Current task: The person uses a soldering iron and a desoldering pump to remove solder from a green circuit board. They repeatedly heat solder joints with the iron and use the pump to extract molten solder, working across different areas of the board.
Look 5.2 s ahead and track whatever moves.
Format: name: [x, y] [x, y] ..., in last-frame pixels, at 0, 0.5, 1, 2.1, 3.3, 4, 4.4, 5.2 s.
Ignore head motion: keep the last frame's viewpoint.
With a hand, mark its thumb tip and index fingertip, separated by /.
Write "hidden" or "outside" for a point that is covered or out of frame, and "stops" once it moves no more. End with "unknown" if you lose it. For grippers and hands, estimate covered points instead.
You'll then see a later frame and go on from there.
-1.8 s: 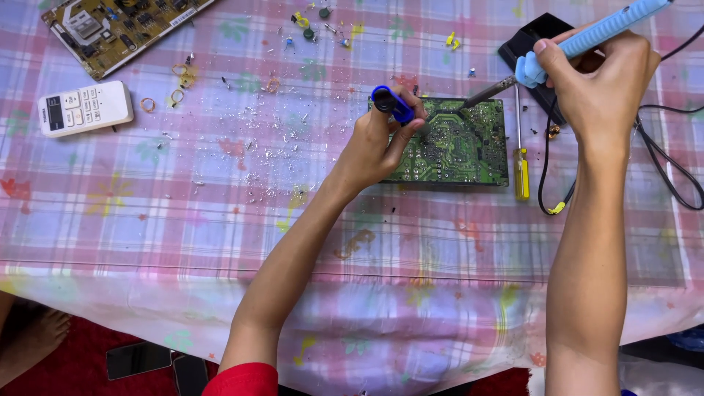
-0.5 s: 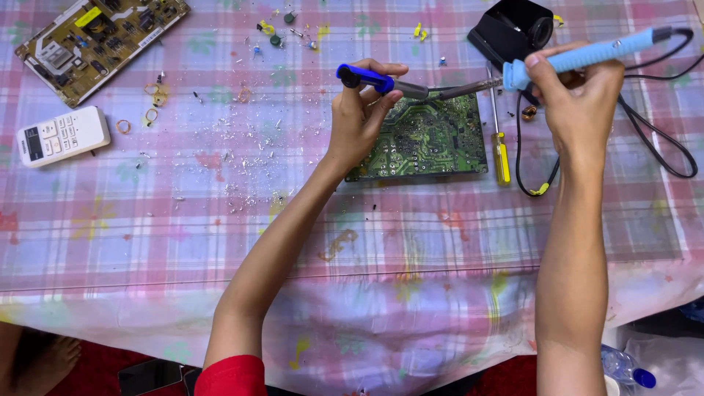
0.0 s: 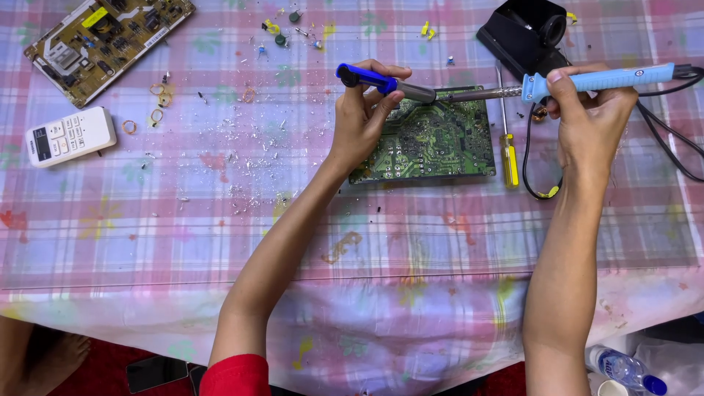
light blue soldering iron: [558, 85] [603, 99] [590, 100] [553, 105] [463, 183] [491, 167] [497, 164] [549, 63]
blue desoldering pump: [388, 85] [445, 48] [323, 77] [311, 98] [343, 102] [342, 101] [342, 101] [334, 99]
left hand: [399, 92]/[387, 74] [459, 63]/outside [345, 74]/[336, 61] [335, 100]/[319, 76] [364, 103]/[354, 92] [362, 101]/[353, 93] [362, 101]/[353, 92] [358, 100]/[347, 92]
right hand: [551, 71]/[558, 79] [611, 87]/[614, 96] [597, 89]/[599, 96] [560, 88]/[563, 100] [454, 178]/[458, 176] [483, 162]/[490, 160] [492, 156]/[499, 154] [550, 41]/[544, 55]

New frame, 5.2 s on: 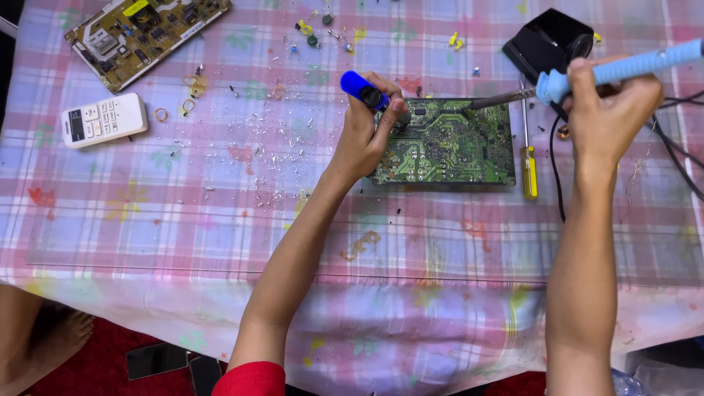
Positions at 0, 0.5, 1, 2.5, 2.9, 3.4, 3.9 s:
light blue soldering iron: [580, 79] [580, 108] [581, 110] [587, 114] [587, 105] [558, 38] [572, 51]
blue desoldering pump: [374, 99] [436, 84] [423, 86] [395, 95] [393, 95] [386, 92] [408, 100]
left hand: [397, 102]/[387, 94] [453, 96]/[443, 70] [437, 95]/[426, 73] [410, 98]/[398, 82] [410, 97]/[397, 82] [404, 93]/[392, 81] [427, 105]/[418, 90]
right hand: [583, 59]/[576, 71] [590, 92]/[578, 108] [591, 95]/[582, 108] [603, 97]/[597, 111] [595, 84]/[590, 97] [561, 13]/[571, 24] [557, 39]/[560, 47]

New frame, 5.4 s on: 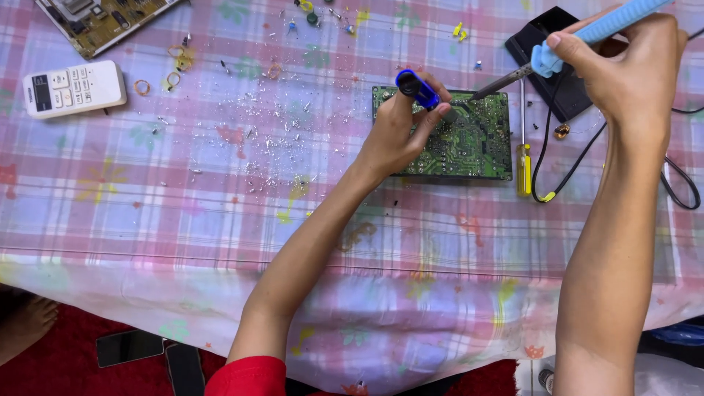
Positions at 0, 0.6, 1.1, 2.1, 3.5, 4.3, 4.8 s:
light blue soldering iron: [569, 47] [584, 119] [568, 117] [517, 175] [577, 90] [579, 135] [582, 100]
right hand: [551, 35]/[560, 39] [590, 99]/[603, 113] [568, 97]/[581, 110] [508, 173]/[523, 175] [583, 67]/[599, 84] [593, 116]/[599, 135] [588, 77]/[608, 89]

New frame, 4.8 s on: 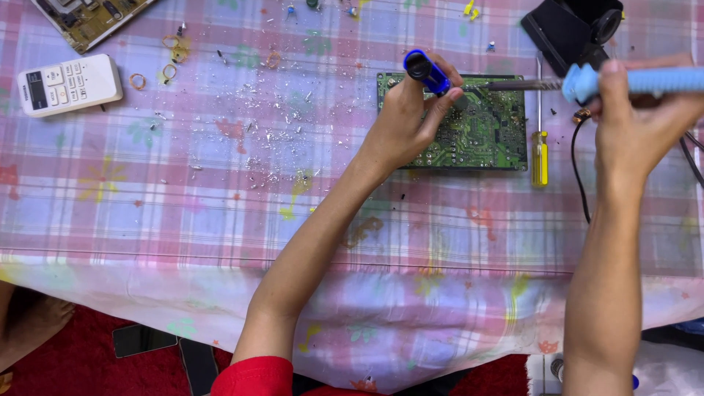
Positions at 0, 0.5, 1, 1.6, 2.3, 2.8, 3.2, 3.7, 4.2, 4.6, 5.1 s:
light blue soldering iron: [605, 82] [579, 33] [569, 24] [568, 27] [589, 36] [601, 66] [604, 71] [605, 73] [606, 72] [604, 67] [584, 30]
right hand: [613, 57]/[635, 70] [563, 30]/[588, 27] [547, 24]/[598, 28] [552, 29]/[600, 28] [592, 11]/[619, 13] [636, 44]/[638, 49] [647, 52]/[642, 56] [648, 52]/[643, 56] [651, 51]/[646, 53] [644, 45]/[641, 50] [585, 15]/[607, 22]

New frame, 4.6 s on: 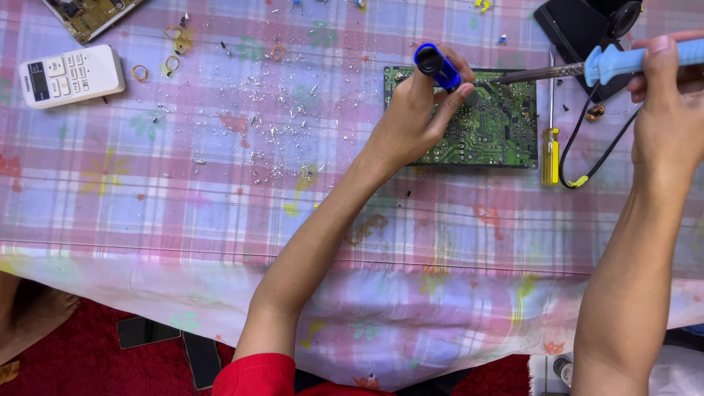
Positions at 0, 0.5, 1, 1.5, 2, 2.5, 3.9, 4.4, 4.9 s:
light blue soldering iron: [623, 62] [602, 22] [595, 18] [594, 19] [594, 19] [594, 19] [613, 6] [607, 15] [595, 13]
blue desoldering pump: [447, 76] [448, 77] [448, 77] [449, 77] [449, 77] [441, 76] [404, 71] [415, 73] [428, 63]
left hand: [465, 90]/[459, 69] [469, 88]/[462, 68] [469, 89]/[462, 67] [470, 88]/[462, 67] [468, 89]/[462, 68] [468, 86]/[458, 65] [406, 71]/[384, 83] [447, 82]/[422, 51] [446, 72]/[431, 37]
right hand: [666, 39]/[662, 44] [604, 6]/[628, 14] [591, 8]/[622, 11] [589, 9]/[615, 9] [592, 9]/[620, 8] [585, 17]/[602, 5] [591, 10]/[610, 1] [602, 4]/[621, 0] [586, 9]/outside

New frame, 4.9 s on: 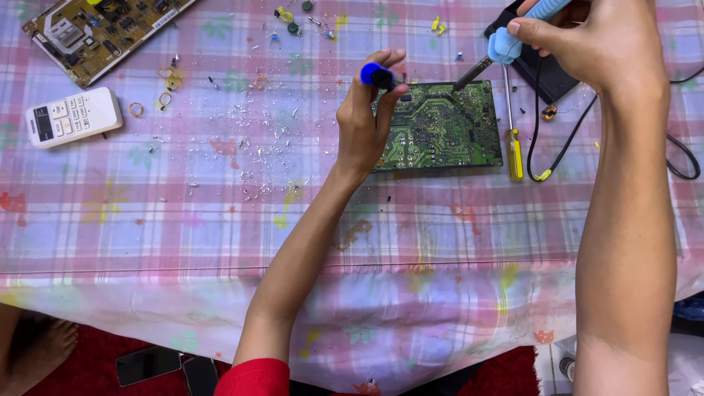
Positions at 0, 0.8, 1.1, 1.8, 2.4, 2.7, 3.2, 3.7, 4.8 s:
light blue soldering iron: [521, 30] [570, 78] [569, 96] [593, 98] [570, 108] [564, 109] [562, 109] [564, 108] [590, 110]
blue desoldering pump: [387, 80] [424, 88] [424, 87] [457, 37] [360, 70] [360, 71] [359, 71] [358, 70] [332, 61]
left hand: [404, 87]/[387, 59] [436, 98]/[425, 77] [436, 96]/[428, 78] [467, 48]/outside [376, 76]/[367, 55] [375, 78]/[366, 57] [375, 77]/[365, 58] [374, 76]/[364, 57] [350, 60]/[336, 45]
right hand: [513, 27]/[524, 17] [576, 67]/[585, 71] [577, 84]/[581, 91] [614, 98]/[612, 97] [587, 101]/[586, 106] [580, 102]/[582, 107] [580, 101]/[580, 108] [583, 100]/[582, 106] [612, 106]/[608, 110]

